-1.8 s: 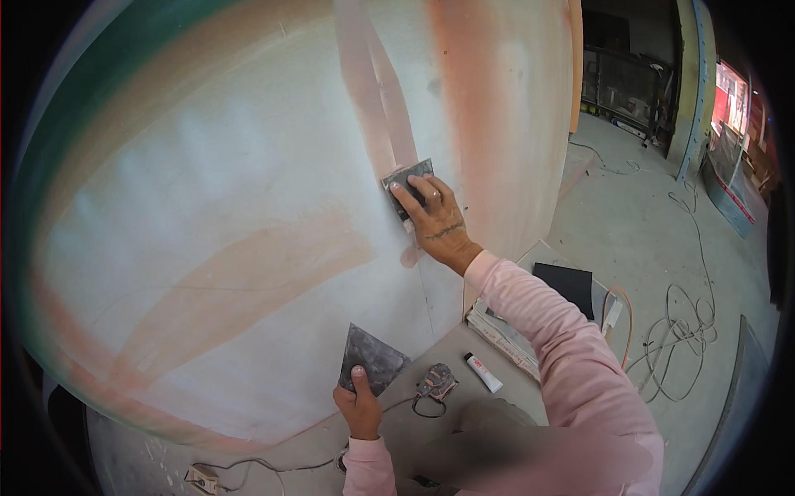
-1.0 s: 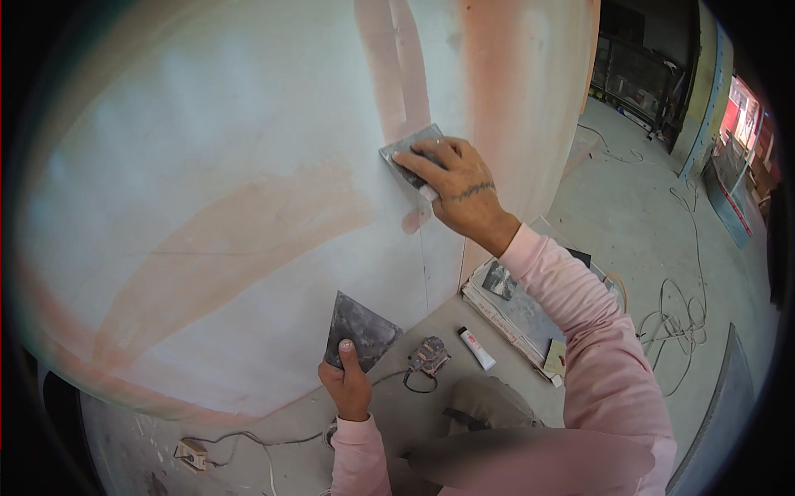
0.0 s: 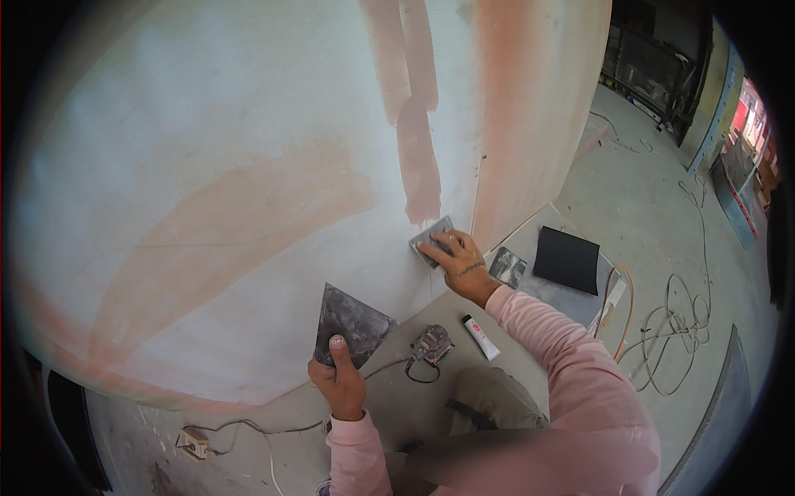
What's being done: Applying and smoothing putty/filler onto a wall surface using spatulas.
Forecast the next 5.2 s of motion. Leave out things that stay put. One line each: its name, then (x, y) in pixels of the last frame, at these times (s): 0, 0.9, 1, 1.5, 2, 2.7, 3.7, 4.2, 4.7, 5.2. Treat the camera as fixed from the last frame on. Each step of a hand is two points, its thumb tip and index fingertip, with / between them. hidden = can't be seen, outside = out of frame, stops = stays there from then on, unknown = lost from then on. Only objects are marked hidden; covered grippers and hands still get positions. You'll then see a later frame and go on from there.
small rectangular metal putty scraper with pale grip: (434, 241) (404, 327) (408, 327) (443, 332) (429, 327) (418, 28) outside outside outside (398, 25)
wide dark tapered metal spatula: (350, 326) (369, 324) (372, 323) (368, 322) (392, 323) (402, 325) (391, 321) (384, 315) (388, 319) (390, 321)
left hand: (334, 337)/(348, 341) (359, 324)/(374, 316) (362, 325)/(376, 316) (355, 329)/(367, 324) (394, 338)/(393, 337) (398, 333)/(393, 347) (388, 331)/(386, 334) (383, 323)/(380, 329) (387, 327)/(386, 334) (389, 331)/(388, 337)
right hand: (446, 262)/(422, 246) (428, 353)/(398, 334) (426, 355)/(400, 334) (450, 334)/(439, 320) (438, 327)/(421, 310) (420, 63)/(400, 19) outside outside outside (433, 43)/(390, 11)

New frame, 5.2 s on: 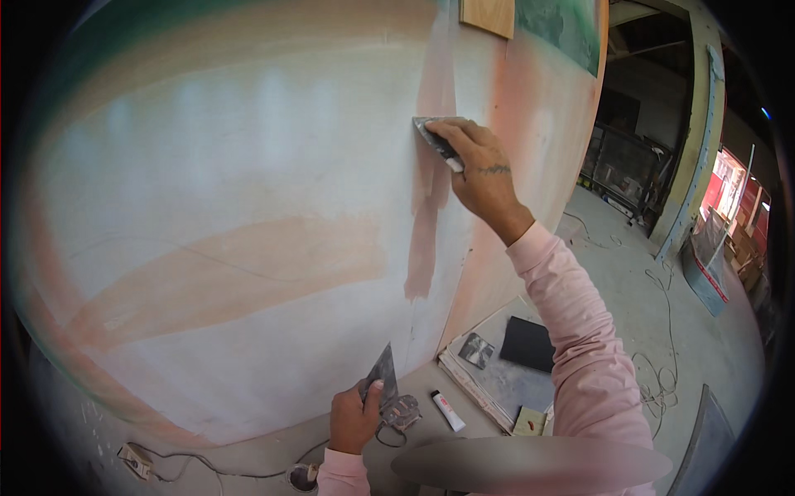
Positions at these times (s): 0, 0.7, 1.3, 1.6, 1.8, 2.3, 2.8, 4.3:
small rectangular metal putty scraper with pale grip: (437, 139) (426, 251) (420, 297) (417, 312) (416, 322) (413, 338) (410, 357) (440, 397)
wide dark tapered metal spatula: (380, 376) (380, 378) (360, 373) (356, 373) (355, 374) (355, 377) (356, 384) (364, 388)
left hand: (380, 382)/(375, 390) (382, 384)/(373, 398) (361, 378)/(358, 393) (355, 377)/(352, 395) (355, 378)/(351, 395) (353, 381)/(350, 395) (353, 387)/(350, 400) (343, 383)/(357, 379)
right hand: (458, 157)/(436, 127) (431, 274)/(418, 246) (425, 319)/(413, 294) (423, 334)/(410, 310) (421, 341)/(408, 319) (415, 352)/(403, 339) (412, 374)/(403, 359) (437, 398)/(417, 394)

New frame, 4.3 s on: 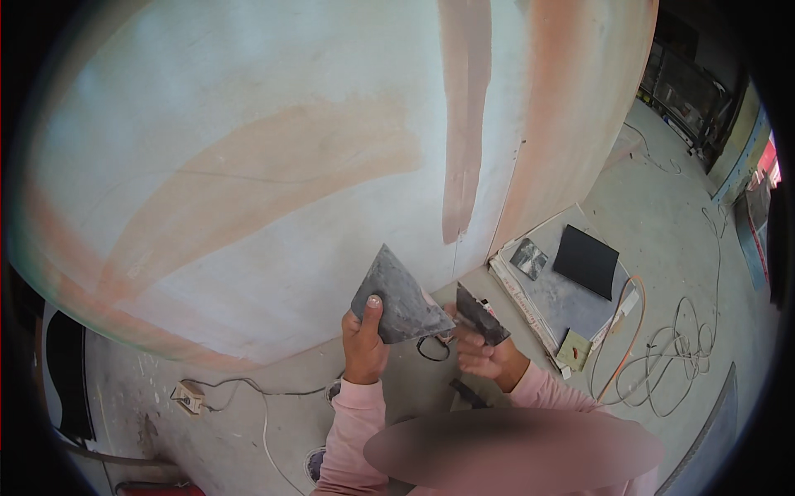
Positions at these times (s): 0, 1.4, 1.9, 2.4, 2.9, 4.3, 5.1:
small rectangular metal putty scraper with pale grip: (481, 315) (443, 315) (461, 280) (448, 247) (461, 255) (462, 267) (483, 127)
wide dark tapered metal spatula: (395, 301) (401, 299) (402, 305) (381, 297) (390, 294) (384, 292) (375, 287)
left hand: (371, 296)/(388, 290) (396, 308)/(396, 320) (398, 307)/(391, 323) (373, 297)/(370, 324) (375, 296)/(374, 319) (377, 294)/(371, 318) (367, 290)/(368, 314)
right hand: (477, 315)/(455, 309) (452, 310)/(452, 307) (471, 283)/(462, 273) (434, 263)/(455, 239) (461, 258)/(460, 246) (459, 270)/(466, 255) (496, 132)/(490, 124)

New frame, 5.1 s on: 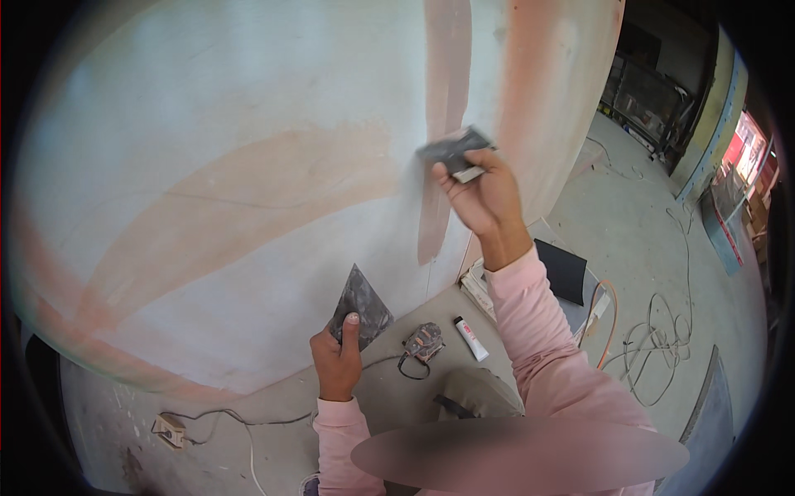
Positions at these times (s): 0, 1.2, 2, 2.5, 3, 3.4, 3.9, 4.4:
small rectangular metal putty scraper with pale grip: (457, 153) (421, 304) (402, 390) (429, 378) (379, 380) (321, 410) (414, 357) (427, 303)
wide dark tapered metal spatula: (359, 310) (347, 326) outside outside (244, 471) (273, 424) (383, 398) (369, 359)
large open can of gray filler: hidden outside outside (329, 484) (304, 484) stops
left hand: (353, 313)/(354, 337) (319, 325)/(336, 307) outside outside (239, 479)/(255, 475) (269, 434)/(280, 429) (382, 408)/(379, 414) (363, 369)/(371, 380)
right hand: (470, 157)/(464, 149) (441, 327)/(418, 303) (411, 385)/(399, 374) (437, 375)/(426, 368) (381, 371)/(374, 364) (329, 405)/(318, 403) (425, 352)/(406, 349) (426, 308)/(426, 300)

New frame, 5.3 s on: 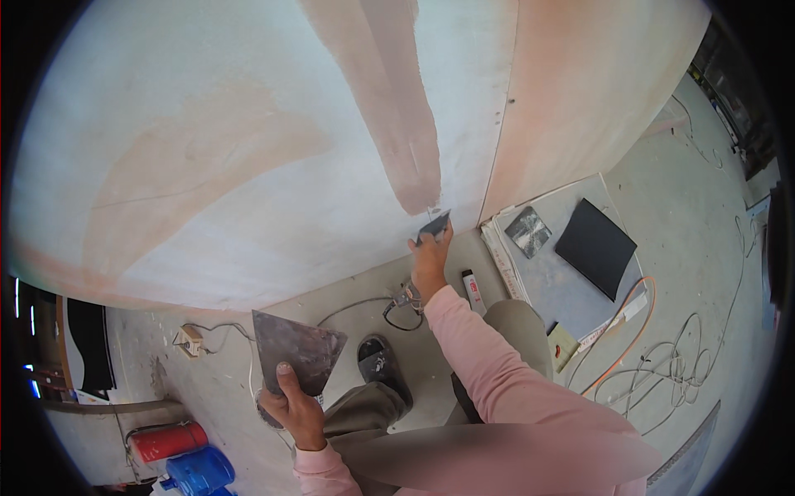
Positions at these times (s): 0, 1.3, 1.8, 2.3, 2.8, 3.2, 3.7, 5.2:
small rectangular metal putty scraper with pale grip: (434, 228) (429, 228) (419, 216) (426, 225) (368, 276) (350, 346) (374, 308) (404, 301)
wide dark tapered metal spatula: (296, 352) (288, 361) (290, 366) (283, 364) (296, 338) stops
left hand: (280, 362)/(299, 371) (270, 374)/(291, 376) (267, 379)/(288, 379) (266, 376)/(288, 379) (276, 350)/(295, 344) (276, 349)/(289, 333) (264, 352)/(276, 334) (270, 355)/(285, 351)
right hand: (421, 235)/(442, 217) (420, 234)/(439, 217) (404, 230)/(430, 210) (418, 225)/(429, 211) (386, 310)/(369, 249) (364, 356)/(326, 358) (390, 305)/(372, 279) (415, 303)/(420, 278)

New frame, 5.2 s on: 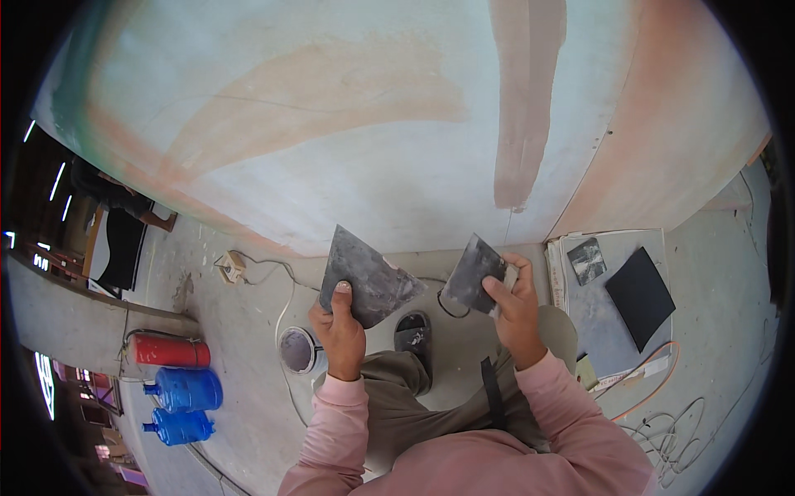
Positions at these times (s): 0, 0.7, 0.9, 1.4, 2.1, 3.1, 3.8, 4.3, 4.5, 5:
small rectangular metal putty scraper with pale grip: (477, 274) (439, 286) (472, 255) (507, 234) (482, 227) (460, 269) (484, 271) (456, 289) (459, 282) (501, 234)
wide dark tapered metal spatula: (365, 279) (391, 286) (371, 293) (361, 317) (348, 317) (390, 290) (392, 265) (416, 273) (420, 279) (380, 295)
left hand: (342, 283)/(353, 286) (387, 295)/(389, 307) (354, 297)/(361, 301) (338, 322)/(337, 325) (322, 318)/(319, 320) (363, 290)/(366, 287) (366, 271)/(386, 270) (410, 287)/(416, 276) (408, 296)/(410, 285) (365, 309)/(368, 305)
right hand: (487, 278)/(496, 259) (451, 283)/(444, 271) (481, 256)/(472, 247) (498, 243)/(514, 228) (473, 239)/(494, 221) (460, 295)/(459, 259) (488, 295)/(480, 266) (467, 290)/(452, 268) (471, 281)/(458, 260) (497, 237)/(508, 231)

